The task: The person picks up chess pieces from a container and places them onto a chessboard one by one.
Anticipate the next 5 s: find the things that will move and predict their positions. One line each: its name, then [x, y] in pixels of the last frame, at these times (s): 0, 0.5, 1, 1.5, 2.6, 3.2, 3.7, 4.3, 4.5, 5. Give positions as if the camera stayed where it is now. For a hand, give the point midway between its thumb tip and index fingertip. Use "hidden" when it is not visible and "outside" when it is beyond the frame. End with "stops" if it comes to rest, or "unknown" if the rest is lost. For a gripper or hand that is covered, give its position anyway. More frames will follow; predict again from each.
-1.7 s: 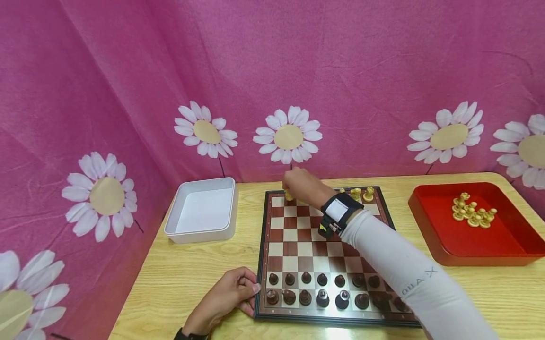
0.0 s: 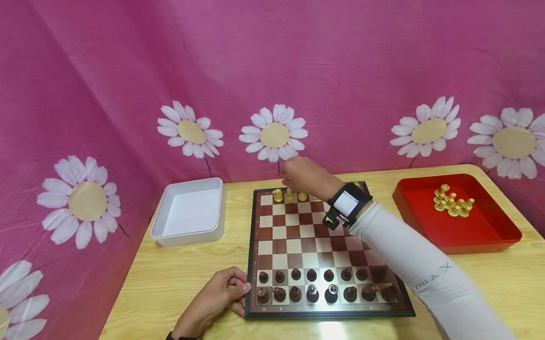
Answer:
cream chess rook: [443, 192] [443, 192] [443, 192] [443, 192] hidden hidden hidden [444, 183] [440, 180] [403, 172]
right hand: [287, 180] [334, 163] [389, 161] [425, 172] unknown

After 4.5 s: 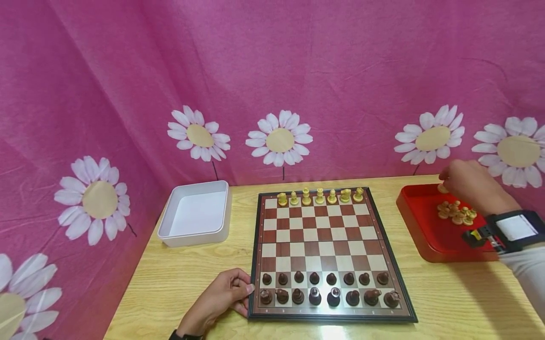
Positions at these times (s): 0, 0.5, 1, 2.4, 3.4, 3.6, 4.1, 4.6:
cream chess rook: [443, 186] [407, 178] [368, 181] [271, 192] [269, 200] [269, 200] hidden hidden
right hand: [435, 182] [402, 176] [365, 179] [276, 186] [270, 194] stops

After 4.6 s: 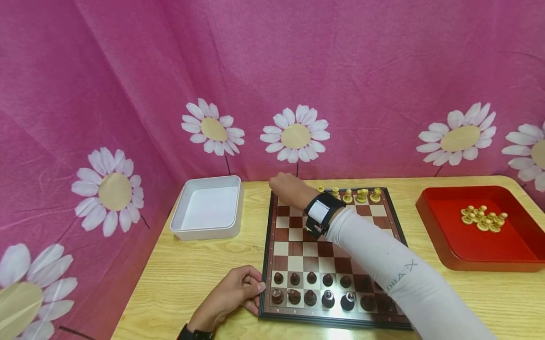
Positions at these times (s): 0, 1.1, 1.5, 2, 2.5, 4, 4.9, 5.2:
cream chess pawn: [466, 216] [466, 216] [466, 216] [466, 216] [468, 217] [455, 197] [383, 206] [379, 208]
right hand: [281, 192] [366, 177] [415, 180] [459, 200] [460, 219] [448, 195] [380, 205] [375, 208]

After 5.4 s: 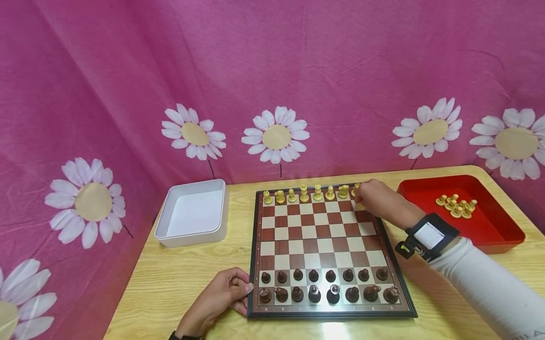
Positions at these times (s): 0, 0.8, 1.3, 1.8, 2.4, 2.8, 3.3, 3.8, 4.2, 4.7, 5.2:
cream chess pawn: [441, 200] [441, 200] [441, 200] [441, 200] [441, 200] [441, 200] [441, 200] [439, 201] [440, 201] [444, 189] [420, 181]
right hand: [356, 202] [355, 202] [354, 202] [356, 198] [411, 188] [440, 193] [437, 205] [435, 205] [440, 204] [439, 186] [416, 178]

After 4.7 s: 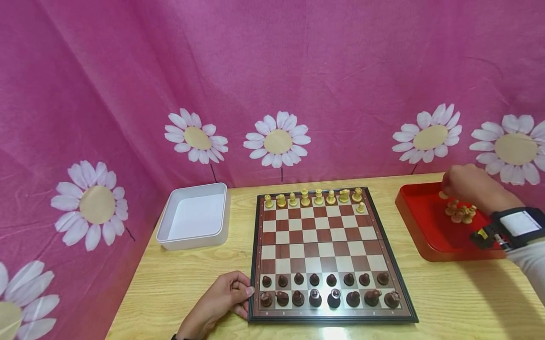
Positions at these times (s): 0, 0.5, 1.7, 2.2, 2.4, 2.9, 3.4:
cream chess pawn: [444, 194] [420, 185] [351, 200] [346, 206] stops
right hand: [439, 190] [416, 182] [348, 199] [345, 205] stops

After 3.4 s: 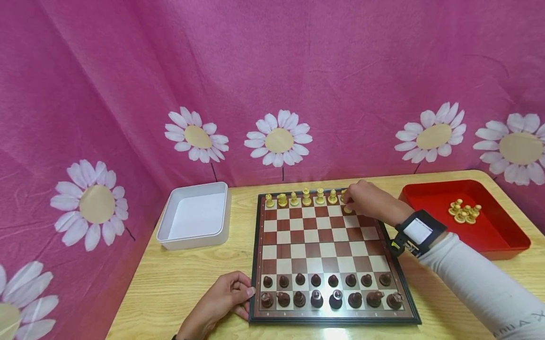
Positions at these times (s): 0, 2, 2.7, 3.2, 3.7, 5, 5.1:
cream chess pawn: [452, 208] [452, 208] [451, 212] [445, 212] [441, 202] [381, 191] [376, 191]
right hand: [345, 207] [450, 209] [448, 211] [437, 210] [437, 202] [377, 190] [373, 190]

